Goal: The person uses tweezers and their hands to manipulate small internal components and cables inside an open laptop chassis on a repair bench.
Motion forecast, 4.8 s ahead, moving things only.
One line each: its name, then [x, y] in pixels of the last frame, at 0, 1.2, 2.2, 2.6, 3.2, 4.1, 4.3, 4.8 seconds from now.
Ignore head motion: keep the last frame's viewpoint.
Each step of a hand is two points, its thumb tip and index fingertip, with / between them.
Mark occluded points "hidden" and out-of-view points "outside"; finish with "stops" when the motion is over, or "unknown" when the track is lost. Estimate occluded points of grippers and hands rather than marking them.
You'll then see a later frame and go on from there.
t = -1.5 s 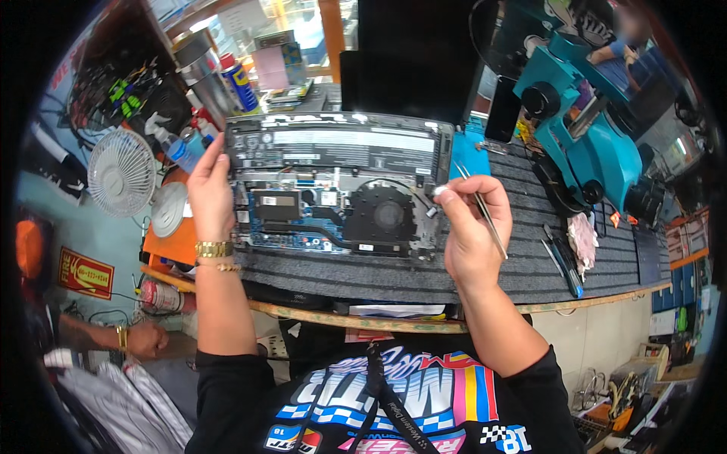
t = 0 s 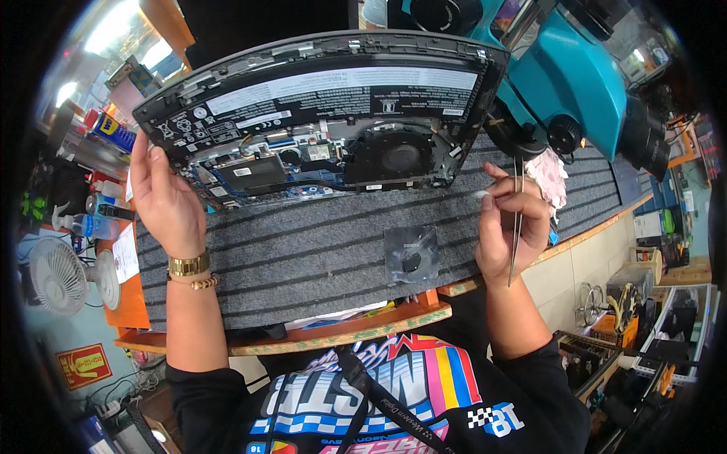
metal tweezers: [517, 221] [496, 221] [492, 226] [494, 231] [523, 237] [464, 281] [468, 278] [501, 267]
small white cotton wad: [480, 195] [457, 197] [463, 201] stops
left hand: [153, 153]/[146, 129] [176, 153]/[182, 132] [386, 230]/[389, 227] [424, 224]/[422, 226] [430, 227]/[426, 228] [401, 284]/[421, 244] [406, 282]/[425, 244] [432, 275]/[451, 231]
right hand: [484, 200]/[500, 205] [471, 201]/[479, 199] [468, 211]/[474, 201] [470, 214]/[477, 206] [504, 213]/[501, 204] [452, 278]/[460, 273] [457, 278]/[464, 272] [486, 266]/[494, 260]

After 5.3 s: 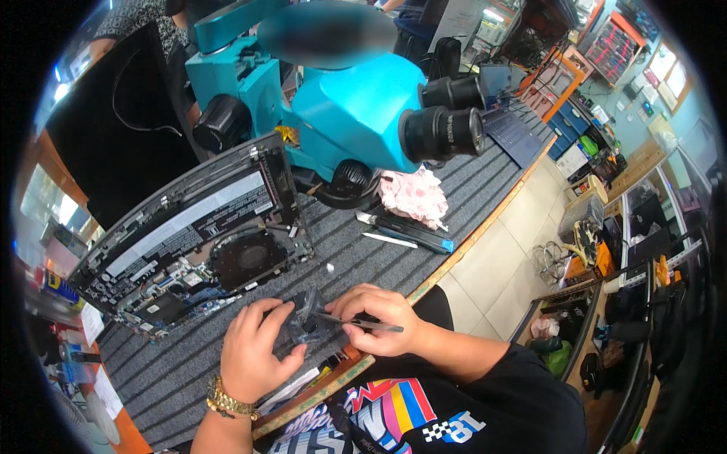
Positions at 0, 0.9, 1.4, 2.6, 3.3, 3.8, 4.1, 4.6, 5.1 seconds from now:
metal tweezers: [361, 323] [318, 341] [310, 344] [306, 336] [317, 298] stops
left hand: [299, 349]/[288, 309] [270, 359]/[258, 327] [268, 358]/[257, 326] [268, 361]/[255, 329] [273, 360]/[262, 332] [276, 360]/[267, 334] [277, 361]/[268, 337] stops
right hand: [346, 327]/[347, 320] [309, 342]/[309, 335] [303, 346]/[303, 339] [302, 341]/[303, 331] [310, 300]/[311, 292] [312, 299]/[311, 293] stops

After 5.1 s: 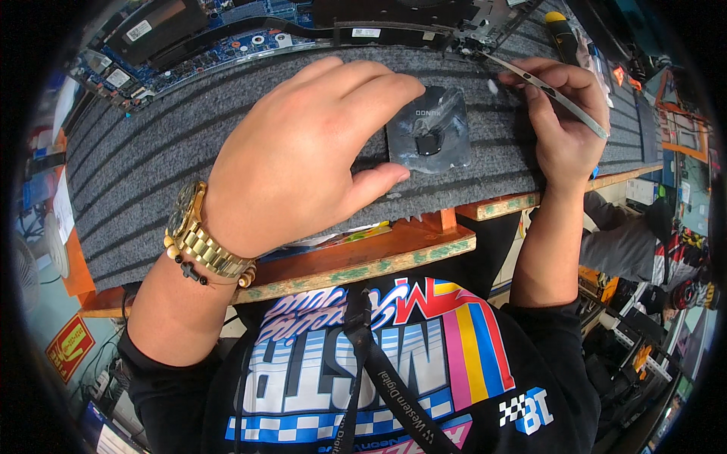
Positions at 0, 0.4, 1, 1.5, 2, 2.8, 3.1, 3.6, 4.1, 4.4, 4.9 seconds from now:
metal tweezers: [549, 92] [553, 94] [557, 97] [621, 154] [609, 134] [616, 160] [640, 185] [597, 162] [592, 136] [560, 130] [535, 101]
crumpled pink cloth: [599, 78] [599, 78] [599, 78] [599, 78] [611, 85] [608, 90] [608, 106] stops
left hand: [387, 166]/[413, 93] [391, 167]/[419, 90] [399, 172]/[432, 84] [624, 228]/[641, 182] [670, 139]/[657, 145] [672, 147]/[662, 166] [674, 149]/[658, 176] [619, 357]/[611, 340] [513, 228]/[490, 183] [600, 356]/[600, 334] [626, 409]/[626, 393]
right hand: [528, 87]/[540, 75] [540, 91]/[553, 79] [567, 99]/[579, 87] [680, 177]/[683, 159] [678, 170]/[679, 157] [670, 193]/[668, 176] [687, 235]/[689, 216] [677, 214]/[676, 199] [664, 161]/[663, 151] [656, 182]/[671, 172] [668, 209]/[679, 207]

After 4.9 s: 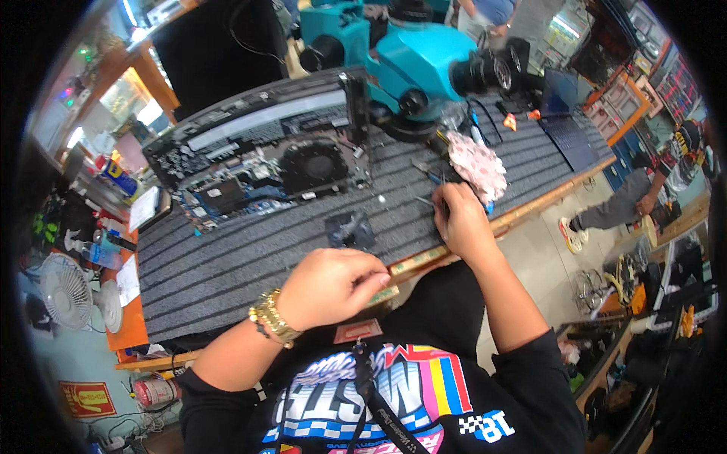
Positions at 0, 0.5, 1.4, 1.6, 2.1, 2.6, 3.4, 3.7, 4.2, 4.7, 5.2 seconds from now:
metal tweezers: [429, 202] [430, 206] [443, 227] [437, 211] stops
thin metal blade tool: hidden hidden [376, 273] [382, 291] [405, 312] [386, 334] [364, 374] [354, 371] [338, 365] [353, 345] [360, 323]
left hand: [382, 282]/[381, 277] [357, 351]/[357, 344] [358, 328]/[355, 342] [390, 337]/[380, 346] [445, 357]/[430, 358] [370, 392]/[356, 388] outside/[286, 447] [274, 448]/[266, 440] [321, 398]/[308, 403] [344, 361]/[328, 368] [320, 319]/[300, 326]
right hand: [441, 207]/[440, 200] [424, 236]/[422, 224] [440, 225]/[428, 208] [472, 235]/[460, 206] [480, 339]/[484, 331] [387, 382]/[396, 377] [320, 439]/[327, 436] [312, 445]/[322, 444] [350, 396]/[353, 388] [364, 360]/[373, 354] [350, 312]/[358, 303]

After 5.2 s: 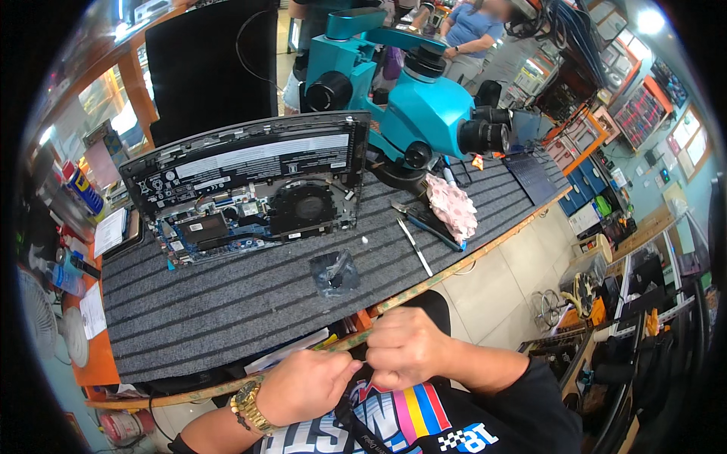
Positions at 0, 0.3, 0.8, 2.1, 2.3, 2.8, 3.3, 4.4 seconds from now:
thin metal blade tool: [363, 363] hidden hidden [441, 385] [434, 384] hidden hidden [347, 379]
left hand: [358, 371]/[334, 380] [353, 364]/[336, 376] [365, 375]/[362, 382] [432, 397]/[421, 398] [424, 396]/[413, 397] [401, 392]/[391, 395] [371, 379]/[363, 383] [335, 389]/[331, 396]
right hand: [382, 361]/[393, 353] [500, 214]/[501, 219] [466, 274]/[460, 267] [458, 382]/[461, 384] [445, 385]/[454, 384] [523, 205]/[526, 207] [446, 324]/[438, 316] [374, 374]/[369, 370]

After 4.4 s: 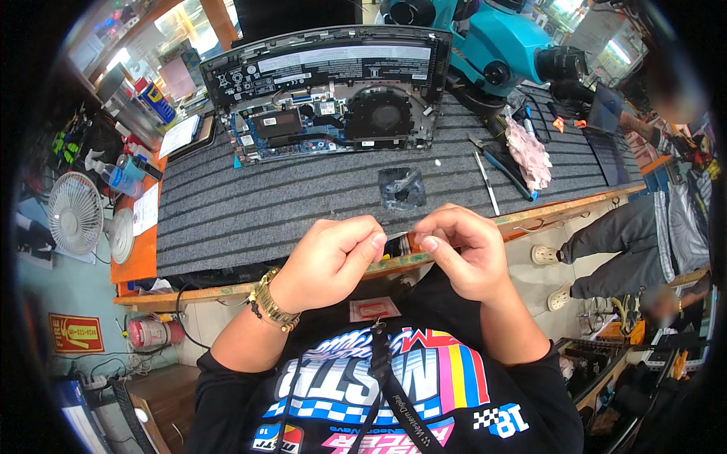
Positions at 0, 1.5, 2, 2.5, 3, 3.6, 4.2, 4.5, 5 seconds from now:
thin metal blade tool: [398, 235] [423, 245] [419, 243] [398, 210] [381, 185] [399, 170] [355, 138] hidden hidden
left hand: [382, 239]/[374, 253] [410, 254]/[404, 248] [394, 258]/[404, 244] [340, 211]/[355, 193] [359, 194]/[368, 183] [386, 170]/[386, 172] [337, 143]/[351, 136] [346, 148]/[353, 142] [362, 152]/[369, 146]
right hand: [427, 239]/[424, 232] [436, 249]/[440, 244] [434, 251]/[439, 244] [419, 215]/[428, 216] [385, 190]/[390, 184] [414, 177]/[423, 166] [466, 145]/[469, 138] [464, 144]/[458, 141] [455, 136]/[459, 136]

